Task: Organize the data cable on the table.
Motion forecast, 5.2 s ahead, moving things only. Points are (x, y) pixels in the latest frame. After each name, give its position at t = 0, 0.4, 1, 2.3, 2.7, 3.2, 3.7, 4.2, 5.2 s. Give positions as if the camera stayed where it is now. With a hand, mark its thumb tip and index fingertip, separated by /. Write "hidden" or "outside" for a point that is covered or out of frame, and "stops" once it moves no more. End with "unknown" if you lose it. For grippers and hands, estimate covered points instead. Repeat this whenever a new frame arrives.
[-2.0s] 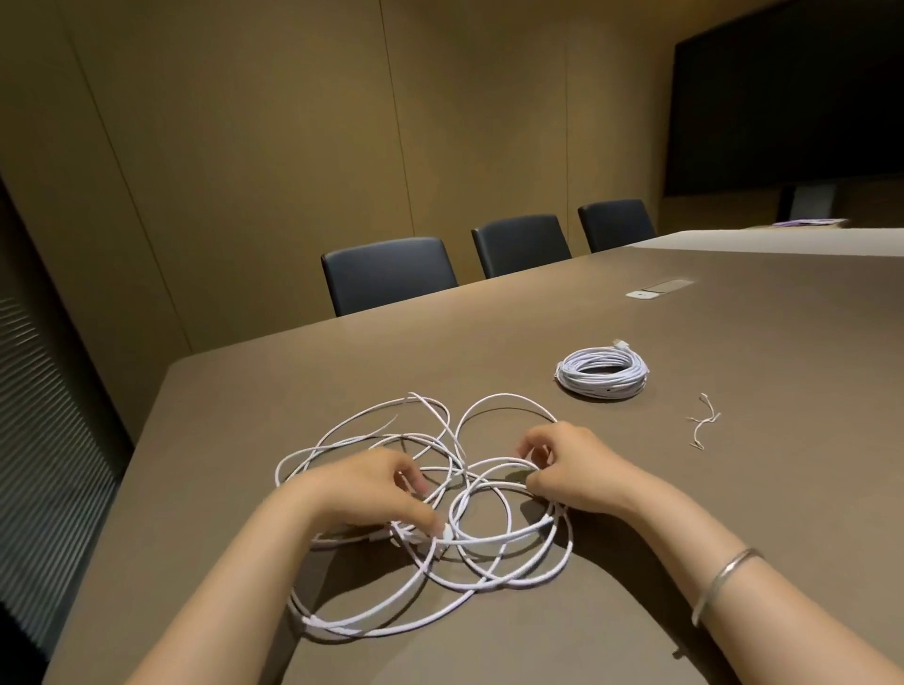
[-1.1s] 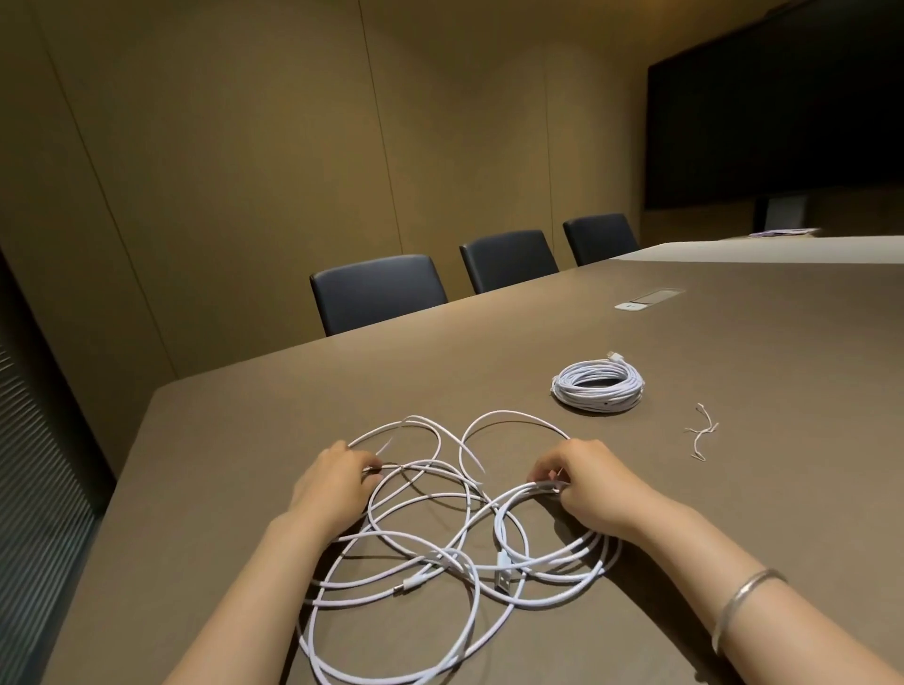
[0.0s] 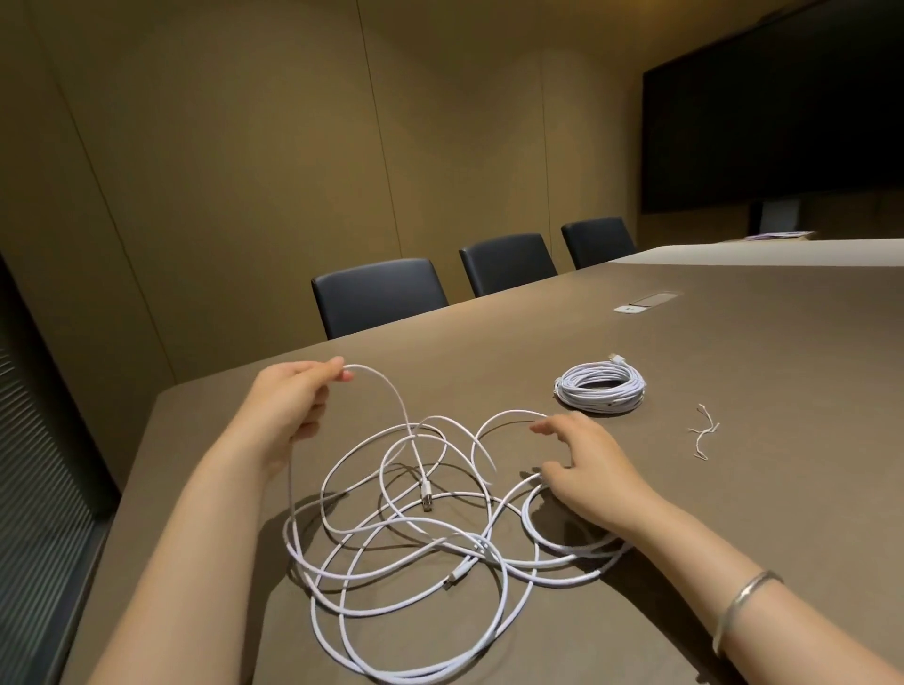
long loose white USB cable: (438, 540) (424, 533) (423, 498) (465, 469) (453, 478) (465, 478) (481, 486) (483, 478) (456, 475)
left hand: (343, 360)/(353, 378) (316, 287)/(339, 305) (376, 315)/(395, 343) (281, 309)/(298, 312) (295, 323)/(305, 335) (400, 337)/(420, 362) (466, 367)/(485, 393) (428, 340)/(449, 362) (352, 300)/(359, 325)
right hand: (546, 462)/(525, 427) (444, 404)/(450, 350) (450, 391)/(441, 386) (475, 452)/(505, 471) (476, 387)/(480, 391) (472, 367)/(467, 375) (473, 378)/(469, 374) (473, 368)/(502, 350) (426, 415)/(402, 437)

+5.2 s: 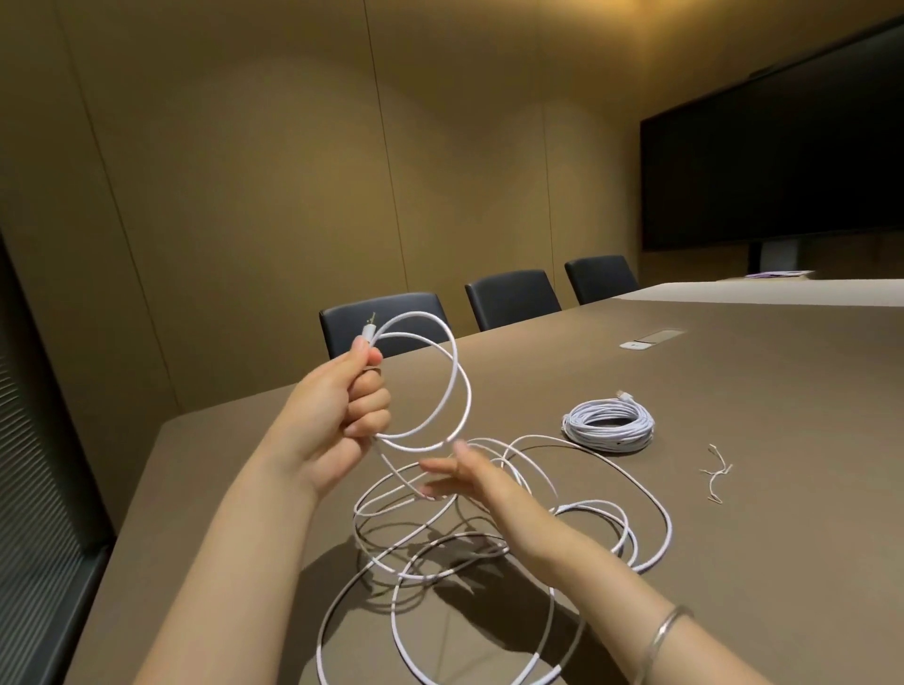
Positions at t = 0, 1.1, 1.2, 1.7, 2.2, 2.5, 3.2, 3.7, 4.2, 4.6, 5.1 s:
long loose white USB cable: (466, 516) (483, 518) (490, 520) (485, 525) (487, 516) (488, 520) stops
left hand: (366, 336)/(372, 361) (328, 366)/(334, 389) (358, 366)/(363, 393) (425, 402)/(413, 436) (419, 443)/(423, 421) (475, 422)/(475, 416) (418, 410)/(413, 411) (445, 367)/(421, 397) (437, 371)/(431, 411) (453, 378)/(458, 420) (460, 399)/(443, 430)
right hand: (436, 452)/(411, 474) (504, 409)/(499, 451) (509, 398)/(490, 429) (503, 390)/(485, 395) (491, 398)/(482, 392) (445, 422)/(435, 427) (448, 407)/(431, 465) (474, 468)/(471, 427) (506, 391)/(482, 426) (504, 399)/(503, 429) (509, 387)/(530, 449)

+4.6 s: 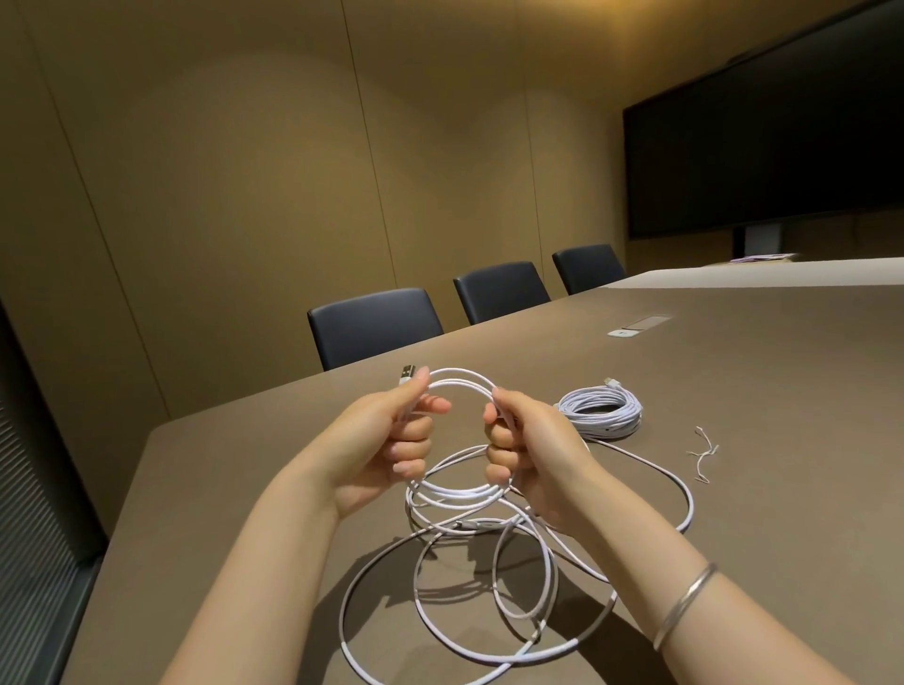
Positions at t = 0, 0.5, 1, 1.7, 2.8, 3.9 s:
long loose white USB cable: (477, 511) (479, 514) (477, 514) (469, 503) (473, 517) (456, 488)
left hand: (437, 371)/(445, 412) (446, 391)/(429, 423) (434, 384)/(425, 422) (271, 357)/(268, 388) (437, 344)/(438, 401) (252, 334)/(262, 376)
right hand: (490, 390)/(490, 419) (495, 378)/(517, 438) (487, 384)/(465, 404) (463, 588)/(454, 573) (427, 430)/(423, 381) (495, 478)/(510, 472)

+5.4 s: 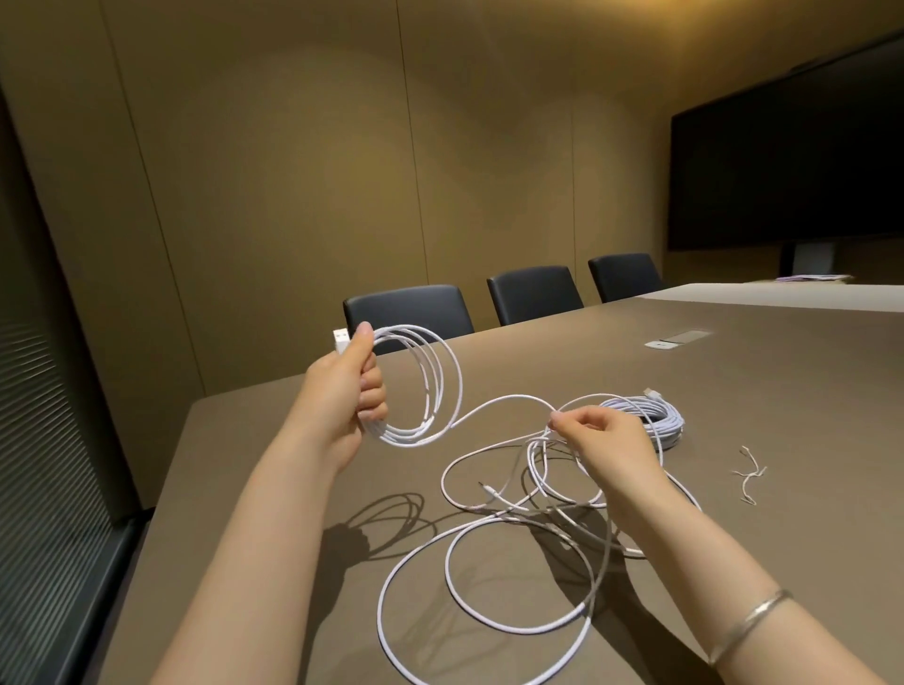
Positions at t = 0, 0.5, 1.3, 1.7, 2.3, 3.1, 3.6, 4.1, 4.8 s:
long loose white USB cable: (501, 487) (511, 500) (496, 489) (492, 480) (499, 487) (507, 505) (515, 515) (512, 500) (492, 509)
left hand: (371, 324)/(354, 366) (467, 333)/(465, 390) (351, 312)/(363, 352) (319, 316)/(333, 347) (404, 336)/(379, 372) (464, 362)/(451, 401) (483, 374)/(491, 420) (460, 356)/(440, 400) (320, 338)/(312, 378)
right hand: (549, 415)/(547, 433) (507, 414)/(494, 373) (510, 494)/(499, 478) (539, 465)/(517, 427) (548, 446)/(523, 408) (521, 397)/(488, 408) (539, 389)/(541, 419) (525, 391)/(492, 417) (536, 471)/(569, 504)

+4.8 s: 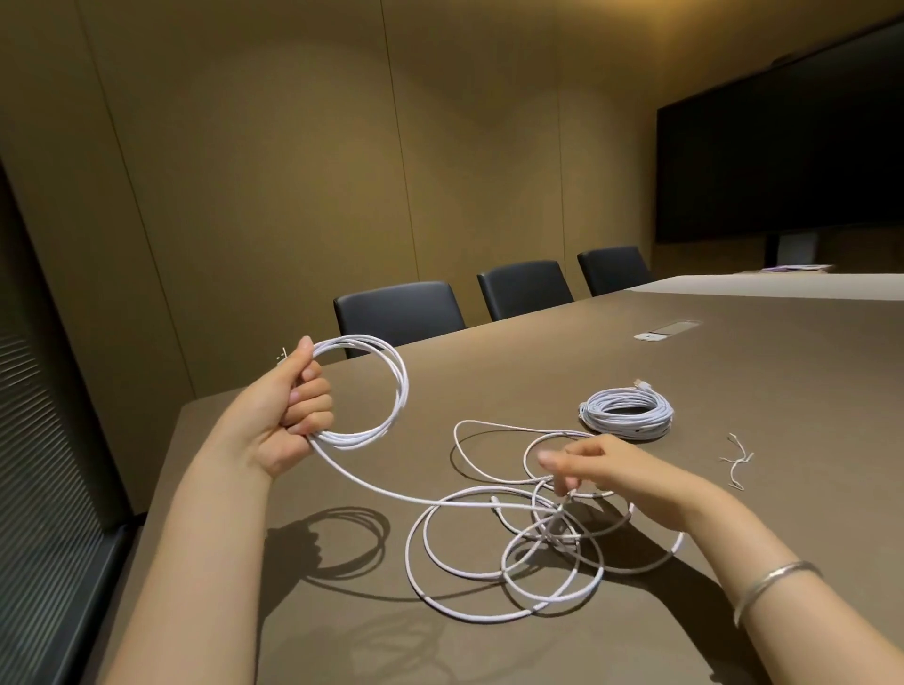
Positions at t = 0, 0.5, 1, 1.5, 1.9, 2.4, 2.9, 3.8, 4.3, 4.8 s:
long loose white USB cable: (487, 501) (488, 482) (503, 477) (509, 483) (527, 504) (504, 466) (518, 459) (510, 488) (499, 481) (518, 462)
left hand: (312, 336)/(304, 376) (310, 340)/(302, 379) (296, 345)/(293, 384) (427, 342)/(408, 385) (471, 342)/(490, 402) (405, 328)/(423, 370) (453, 331)/(479, 366) (434, 367)/(428, 415) (397, 325)/(388, 381) (312, 343)/(311, 391)
right hand: (530, 463)/(563, 494) (522, 463)/(535, 484) (577, 402)/(581, 414) (523, 389)/(521, 399) (483, 420)/(493, 436) (424, 464)/(445, 431) (536, 389)/(512, 370) (494, 400)/(485, 415) (467, 467)/(463, 471) (661, 407)/(652, 433)

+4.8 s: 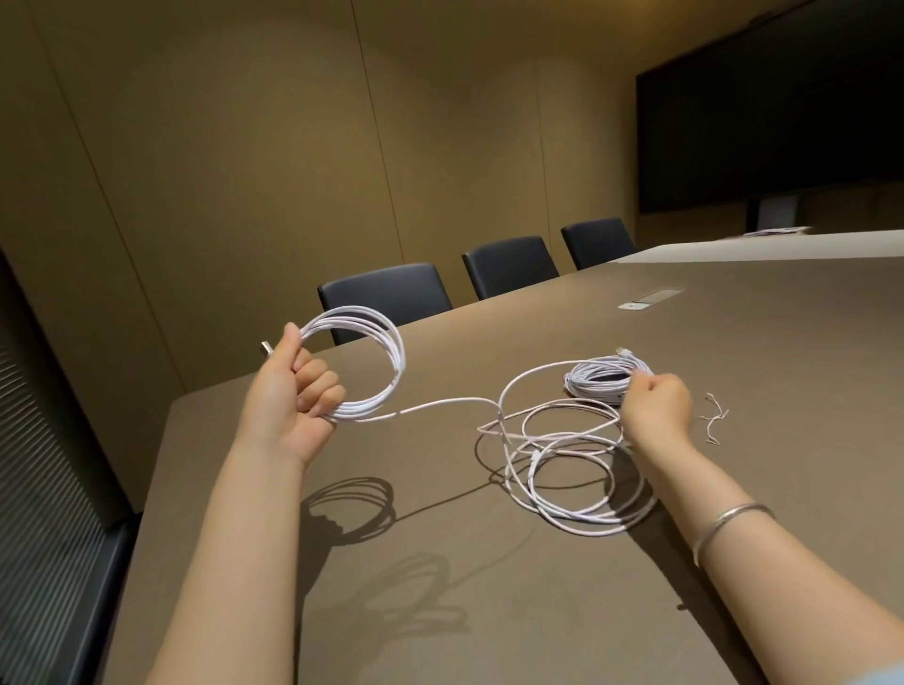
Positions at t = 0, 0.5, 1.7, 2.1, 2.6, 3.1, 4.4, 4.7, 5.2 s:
long loose white USB cable: (501, 431) (499, 447) (514, 424) (513, 429) (512, 428) (508, 424) (490, 447) (457, 434) (448, 454)
left hand: (292, 327)/(293, 373) (311, 337)/(307, 380) (307, 316)/(307, 356) (284, 334)/(294, 363) (235, 354)/(240, 391) (279, 351)/(290, 370) (386, 332)/(394, 365) (309, 327)/(318, 359) (350, 312)/(345, 354)
right hand: (638, 371)/(631, 396) (570, 400)/(595, 372) (507, 396)/(522, 414) (507, 384)/(539, 412) (529, 423)/(573, 423) (520, 394)/(535, 398) (531, 376)/(543, 352) (574, 398)/(581, 385) (432, 473)/(428, 418)

